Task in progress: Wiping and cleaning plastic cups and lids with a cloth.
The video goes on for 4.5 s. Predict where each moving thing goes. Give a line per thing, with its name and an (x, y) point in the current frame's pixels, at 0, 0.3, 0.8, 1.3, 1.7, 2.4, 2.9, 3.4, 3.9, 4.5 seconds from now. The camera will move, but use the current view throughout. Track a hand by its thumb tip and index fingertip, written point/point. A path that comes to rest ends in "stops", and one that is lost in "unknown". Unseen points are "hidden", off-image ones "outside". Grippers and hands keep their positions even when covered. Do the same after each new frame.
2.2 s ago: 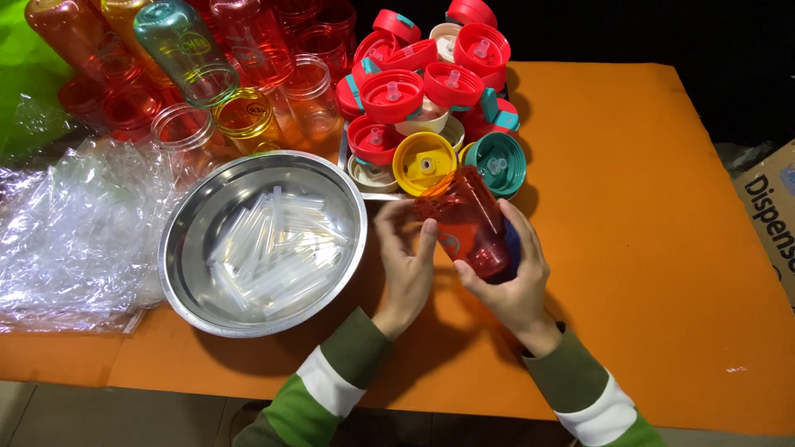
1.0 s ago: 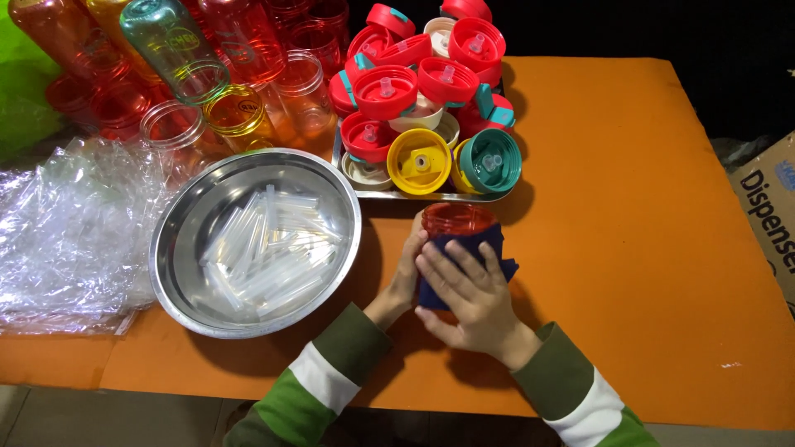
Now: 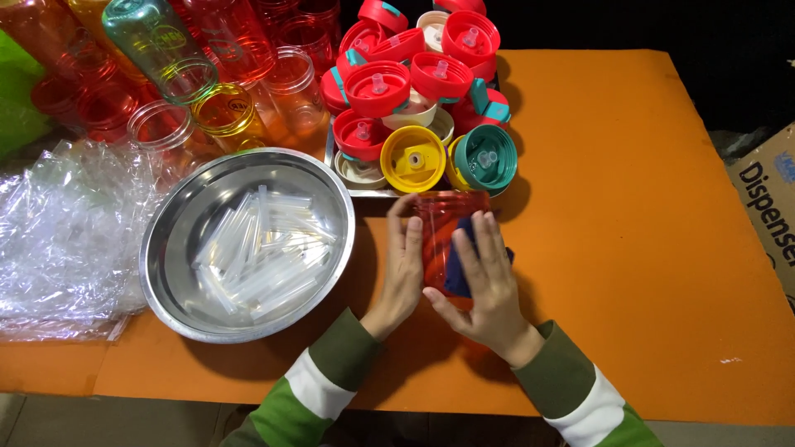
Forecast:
translucent red plastic cup: (445, 238) (451, 263) (442, 246) (447, 227) (455, 255) (461, 251) (439, 221) (459, 243) (462, 240) (459, 230)
navy blue cloth: (465, 258) (474, 242) (486, 250) (458, 270) (494, 234) (492, 233) (463, 265) (488, 247) (479, 271) (506, 243)
left hand: (424, 220)/(423, 191) (441, 244)/(446, 215) (430, 243)/(429, 201) (416, 229)/(447, 216) (457, 255)/(459, 216) (470, 270)/(459, 227) (443, 228)/(443, 203) (455, 247)/(470, 230) (442, 243)/(451, 194) (466, 273)/(422, 182)
right hand: (423, 289)/(456, 232) (473, 289)/(470, 213) (437, 287)/(470, 212) (440, 322)/(426, 263) (485, 246)/(496, 193) (498, 240)/(510, 193) (456, 276)/(473, 221) (502, 247)/(493, 197) (479, 274)/(497, 220) (507, 207)/(487, 201)

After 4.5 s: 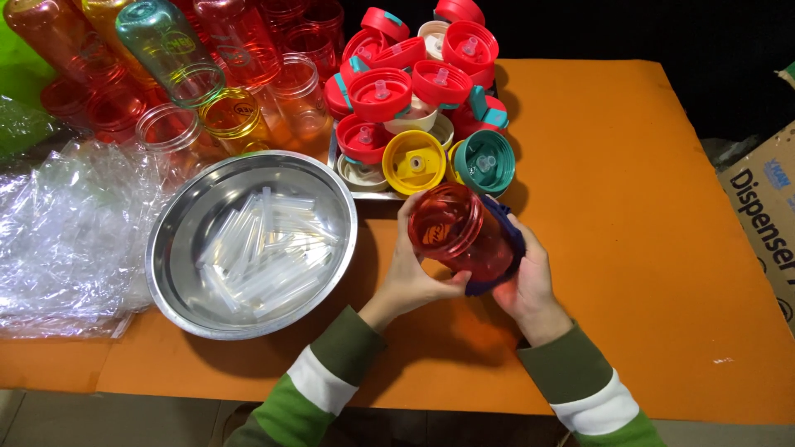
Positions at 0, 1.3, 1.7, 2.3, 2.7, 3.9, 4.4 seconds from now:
translucent red plastic cup: (461, 233) (461, 232) (449, 222) (473, 243) (474, 228) (484, 240) (469, 241)
navy blue cloth: (507, 246) (512, 211) (473, 229) (480, 252) (486, 236) (498, 245) (481, 243)
left hand: (468, 275)/(425, 186) (465, 254)/(433, 196) (454, 253)/(439, 194) (450, 275)/(470, 216) (471, 264)/(428, 185) (473, 272)/(459, 192) (460, 257)/(447, 187)
right hand: (508, 211)/(488, 206) (516, 221)/(510, 204) (462, 261)/(459, 243) (456, 298)/(431, 240) (483, 258)/(497, 189) (515, 225)/(522, 178) (481, 249)/(482, 198)

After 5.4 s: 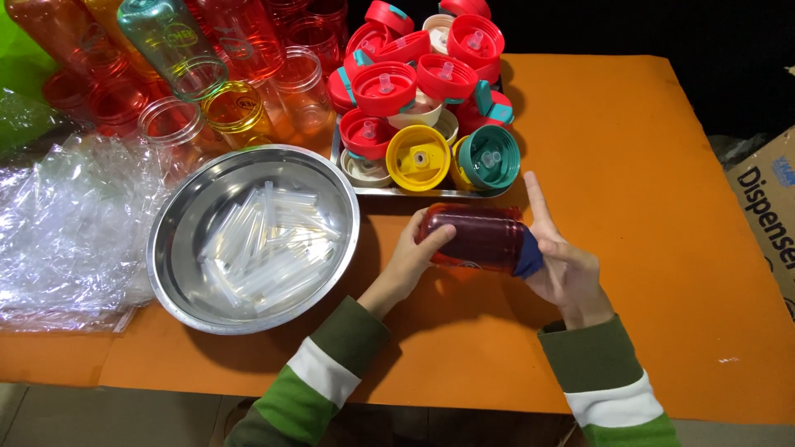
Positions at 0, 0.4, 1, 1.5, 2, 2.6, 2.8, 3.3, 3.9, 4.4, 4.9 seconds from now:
translucent red plastic cup: (472, 237) (470, 236) (494, 237) (483, 241) (488, 243) (490, 236) (476, 243) (482, 242) (477, 238) (478, 240) (474, 244)
left hand: (455, 226)/(447, 207) (452, 221)/(449, 208) (471, 279)/(470, 214) (471, 277)/(462, 207) (477, 262)/(454, 199) (481, 283)/(461, 193) (458, 231)/(434, 188) (473, 277)/(476, 224) (454, 235)/(447, 201) (460, 264)/(460, 199) (465, 269)/(463, 214)
right hand: (538, 247)/(523, 171) (470, 267)/(520, 175) (511, 234)/(533, 170) (496, 265)/(514, 174) (499, 245)/(514, 176) (515, 227)/(522, 171) (486, 252)/(499, 174) (502, 226)/(507, 181) (495, 242)/(508, 172) (499, 226)/(505, 178) (496, 224)/(496, 186)

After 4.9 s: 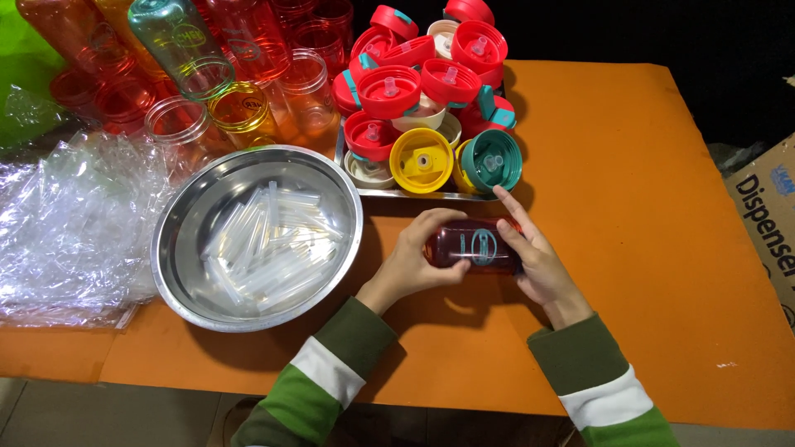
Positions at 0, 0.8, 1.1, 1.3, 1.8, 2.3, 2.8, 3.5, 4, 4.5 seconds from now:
translucent red plastic cup: (476, 246) (474, 234) (485, 237) (480, 227) (491, 237) (488, 235) (491, 240) (482, 239) (482, 241) (489, 241)
navy blue cloth: (487, 247) (484, 234) (493, 240) (489, 231) (498, 242) (495, 237) (498, 242) (489, 238) (489, 243) (496, 244)
left hand: (467, 271)/(466, 215) (464, 260)/(452, 192) (458, 270)/(471, 209) (463, 259)/(447, 183) (466, 269)/(466, 202) (468, 261)/(446, 191) (463, 276)/(469, 206) (457, 240)/(446, 202) (467, 267)/(463, 203) (466, 280)/(471, 209)
right hand: (498, 226)/(498, 188) (497, 232)/(506, 180) (511, 222)/(515, 180) (499, 236)/(515, 176) (514, 230)/(522, 182) (511, 232)/(521, 180) (520, 228)/(521, 183) (488, 253)/(503, 182) (503, 230)/(505, 186) (522, 222)/(514, 186)

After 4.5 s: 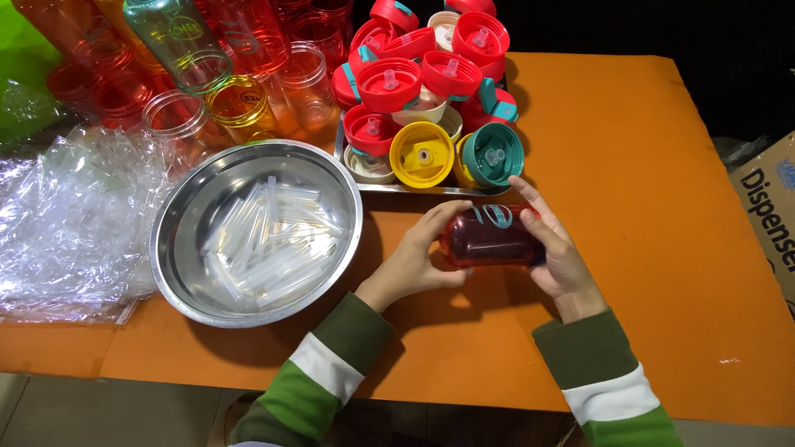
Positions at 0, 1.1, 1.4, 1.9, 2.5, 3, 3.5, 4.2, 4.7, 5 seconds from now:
left hand: (468, 275)/(473, 204) (462, 262)/(476, 212) (470, 250)/(441, 182) (471, 273)/(474, 206) (474, 260)/(463, 195) (474, 263)/(461, 199) (472, 260)/(458, 194) (481, 266)/(463, 193) (465, 273)/(477, 207) (478, 286)/(474, 199)
right hand: (524, 217)/(517, 181) (515, 217)/(521, 178) (496, 242)/(517, 175) (562, 205)/(517, 178) (570, 206)/(542, 167) (553, 225)/(529, 168) (540, 240)/(526, 175) (516, 221)/(536, 169) (524, 219)/(532, 174) (525, 217)/(540, 163)

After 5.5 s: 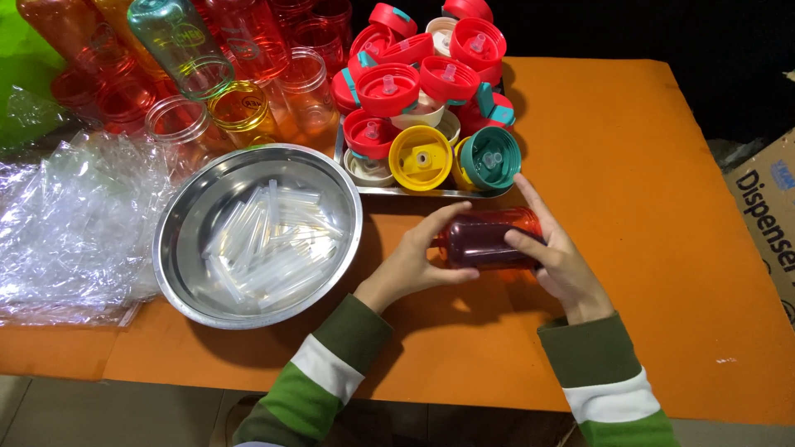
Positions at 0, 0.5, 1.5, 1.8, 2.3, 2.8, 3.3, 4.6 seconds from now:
translucent red plastic cup: (492, 240) (495, 241) (494, 238) (487, 237) (480, 236) (456, 223) (420, 224) (409, 218)
navy blue cloth: (497, 243) (501, 243) (502, 241) (498, 244) (521, 231) (570, 203) (524, 200) (520, 200)
red lid with teal latch: (388, 89) (388, 89) (388, 89) (388, 89) (388, 89) (388, 89) (388, 89) (396, 71)
left hand: (477, 279)/(470, 201) (476, 277)/(492, 231) (496, 284)/(486, 214) (478, 266)/(477, 205) (468, 262)/(463, 209) (474, 259)/(418, 199) (448, 247)/(394, 201) (405, 101)/(400, 84)
right hand: (508, 237)/(520, 177) (516, 231)/(530, 176) (510, 234)/(519, 176) (511, 235)/(512, 177) (526, 223)/(532, 174) (580, 195)/(589, 177) (545, 198)/(547, 172) (540, 185)/(532, 178)

